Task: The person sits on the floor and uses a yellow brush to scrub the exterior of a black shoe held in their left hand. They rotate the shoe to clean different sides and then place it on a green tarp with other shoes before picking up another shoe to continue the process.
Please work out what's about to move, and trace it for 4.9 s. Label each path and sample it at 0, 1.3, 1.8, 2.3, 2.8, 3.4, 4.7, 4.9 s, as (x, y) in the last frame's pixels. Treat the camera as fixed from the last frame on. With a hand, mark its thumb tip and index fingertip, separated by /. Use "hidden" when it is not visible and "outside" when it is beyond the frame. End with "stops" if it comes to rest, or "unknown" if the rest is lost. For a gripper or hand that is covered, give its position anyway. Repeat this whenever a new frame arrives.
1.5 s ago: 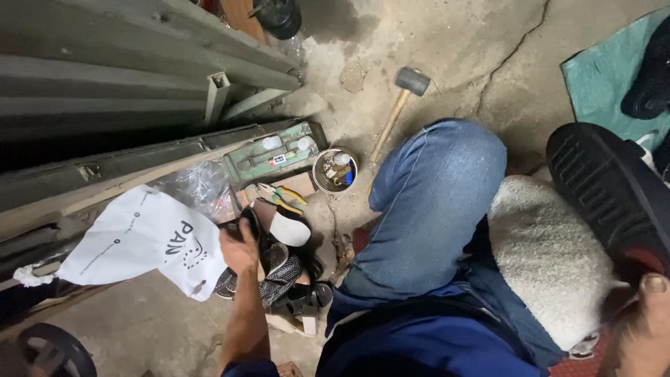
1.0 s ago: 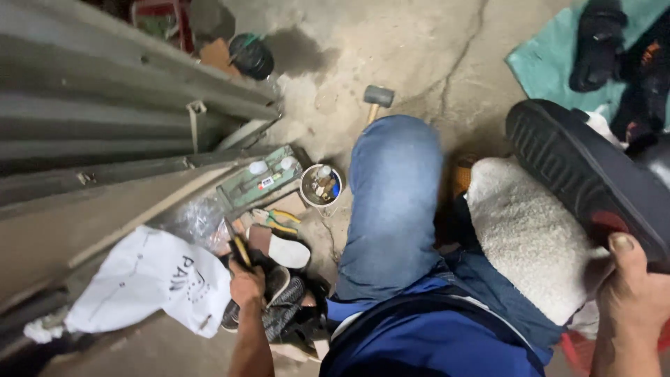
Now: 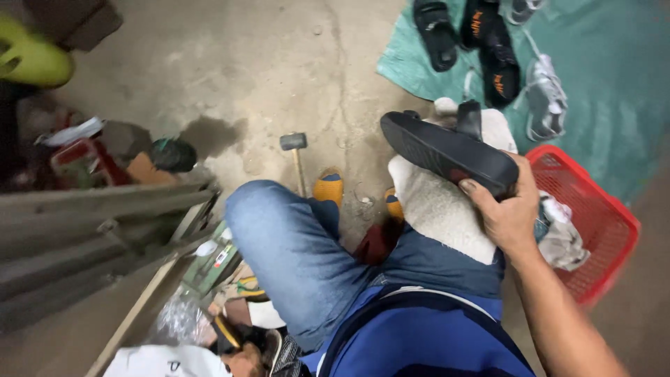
black strapped sandal: (450, 150) hidden hidden (460, 152) (430, 135) (450, 125) (468, 149) (464, 152)
yellow shoe brush: (227, 334) (288, 168) (291, 168) (243, 163) (292, 129) (435, 147) (444, 149) (403, 100)
left hand: (245, 339)/(231, 351) (299, 180)/(294, 188) (302, 179)/(294, 186) (256, 172)/(254, 178) (305, 156)/(277, 131) (429, 179)/(419, 141) (433, 176)/(435, 145) (400, 117)/(394, 93)

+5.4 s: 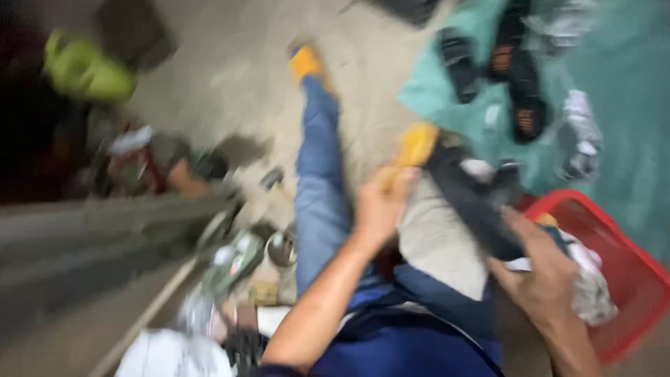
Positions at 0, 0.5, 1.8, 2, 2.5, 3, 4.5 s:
black strapped sandal: (476, 199) (488, 186) (456, 223) (460, 214) (446, 182) (461, 216) (446, 217)
yellow shoe brush: (414, 150) (514, 258) (428, 188) (415, 234) (442, 219) (398, 162) (411, 186)
left hand: (410, 175)/(410, 174) (499, 295)/(503, 254) (419, 212)/(426, 185) (411, 257)/(413, 230) (429, 249)/(427, 217) (393, 184)/(389, 155) (404, 207)/(402, 178)
right hand: (491, 257)/(506, 217) (500, 240)/(518, 209) (480, 242)/(504, 217) (494, 239)/(506, 220) (468, 256)/(483, 216) (479, 264)/(497, 230) (441, 209)/(446, 189)

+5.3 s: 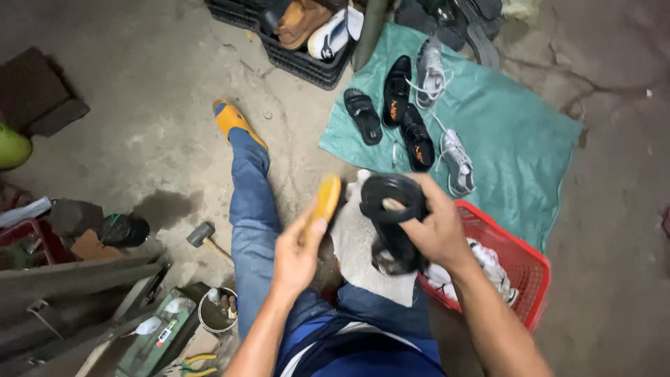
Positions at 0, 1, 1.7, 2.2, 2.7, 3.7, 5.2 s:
black strapped sandal: (393, 222) (423, 221) (428, 205) (422, 209) (421, 203) (416, 196) (368, 208)
yellow shoe brush: (328, 200) (382, 212) (361, 206) (373, 235) (360, 215) (384, 210) (373, 229)
left hand: (322, 222)/(318, 201) (377, 231)/(379, 200) (359, 223)/(359, 198) (368, 256)/(374, 233) (354, 235)/(359, 217) (371, 234)/(378, 216) (366, 247)/(370, 221)
right hand: (389, 202)/(395, 177) (448, 212)/(438, 184) (462, 206)/(469, 180) (464, 216)/(468, 187) (454, 207)/(454, 178) (439, 194)/(435, 172) (412, 216)/(395, 209)

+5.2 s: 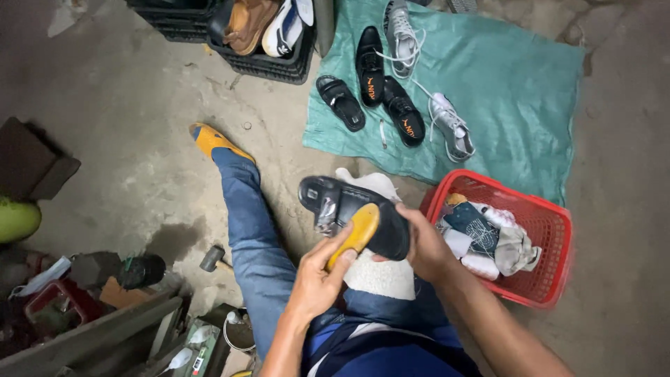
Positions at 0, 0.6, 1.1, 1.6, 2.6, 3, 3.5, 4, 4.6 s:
black strapped sandal: (351, 209) (326, 193) (347, 176) (339, 183) (364, 210) (376, 210) (375, 210) (385, 207) (372, 203)
yellow shoe brush: (356, 235) (352, 222) (348, 243) (314, 249) (319, 189) (351, 208) (318, 197) (337, 202) (344, 200)
left hand: (352, 254)/(352, 226) (350, 254)/(340, 223) (344, 270)/(336, 239) (315, 274)/(304, 249) (320, 211)/(312, 187) (349, 236)/(347, 210) (319, 222)/(311, 196) (339, 223)/(333, 197) (349, 228)/(331, 199)
right hand: (397, 208)/(379, 204) (371, 204)/(348, 209) (384, 179)/(367, 160) (383, 177)/(352, 168) (384, 252)/(380, 205) (383, 247)/(381, 202) (400, 247)/(389, 204) (388, 226)/(383, 183) (361, 204)/(364, 171)

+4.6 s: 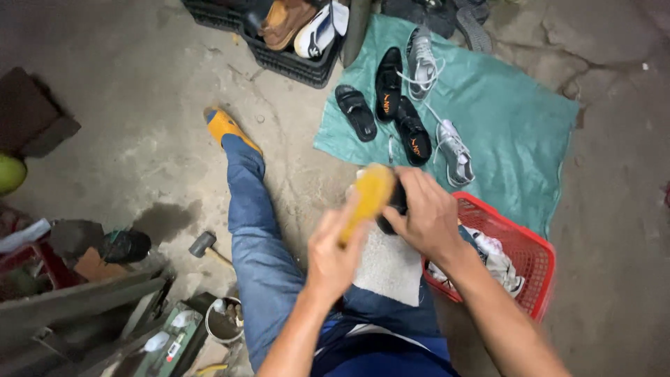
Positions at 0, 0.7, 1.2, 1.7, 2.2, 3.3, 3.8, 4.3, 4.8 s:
black strapped sandal: (393, 204) (378, 191) (354, 190) (391, 208) (396, 220) (403, 215) (401, 208) (394, 215) (385, 183)
yellow shoe brush: (368, 197) (352, 213) (367, 216) (365, 207) (368, 220) (334, 192) (328, 180) (329, 212) (367, 220)
left hand: (368, 224)/(357, 193) (354, 240)/(338, 210) (368, 246)/(353, 215) (363, 235)/(352, 203) (363, 248)/(355, 219) (330, 212)/(327, 188) (320, 194)/(320, 178) (323, 226)/(323, 217) (368, 247)/(353, 217)
right hand: (381, 204)/(390, 173) (371, 210)/(383, 167) (376, 221)/(382, 174) (381, 221)/(394, 186) (409, 250)/(419, 214) (425, 244)/(435, 209) (429, 224)/(437, 198) (422, 227)/(428, 209) (411, 207)/(396, 204)

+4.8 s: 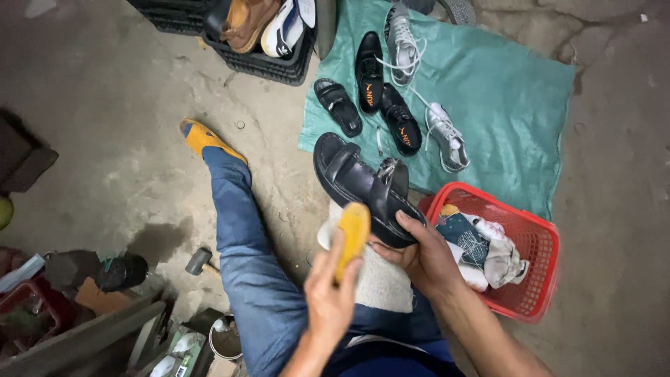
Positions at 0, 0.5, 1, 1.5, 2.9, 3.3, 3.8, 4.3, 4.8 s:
black strapped sandal: (368, 192) (374, 201) (360, 197) (372, 200) (365, 183) (367, 191) (298, 256) (291, 266) (309, 252)
yellow shoe brush: (352, 236) (315, 232) (340, 228) (365, 242) (356, 261) (365, 264) (199, 290) (194, 302) (217, 307)
left hand: (357, 264)/(336, 235) (318, 255)/(304, 229) (341, 257)/(345, 246) (367, 271)/(355, 244) (354, 292)/(344, 258) (360, 294)/(354, 260) (207, 277)/(219, 256) (217, 288)/(228, 268) (264, 297)/(239, 276)
right hand: (398, 216)/(384, 211) (404, 225)/(391, 220) (384, 229)/(378, 212) (394, 232)/(391, 217) (393, 234)/(395, 201) (397, 228)/(397, 202) (363, 230)/(327, 247) (354, 248)/(337, 236) (366, 243)/(360, 210)

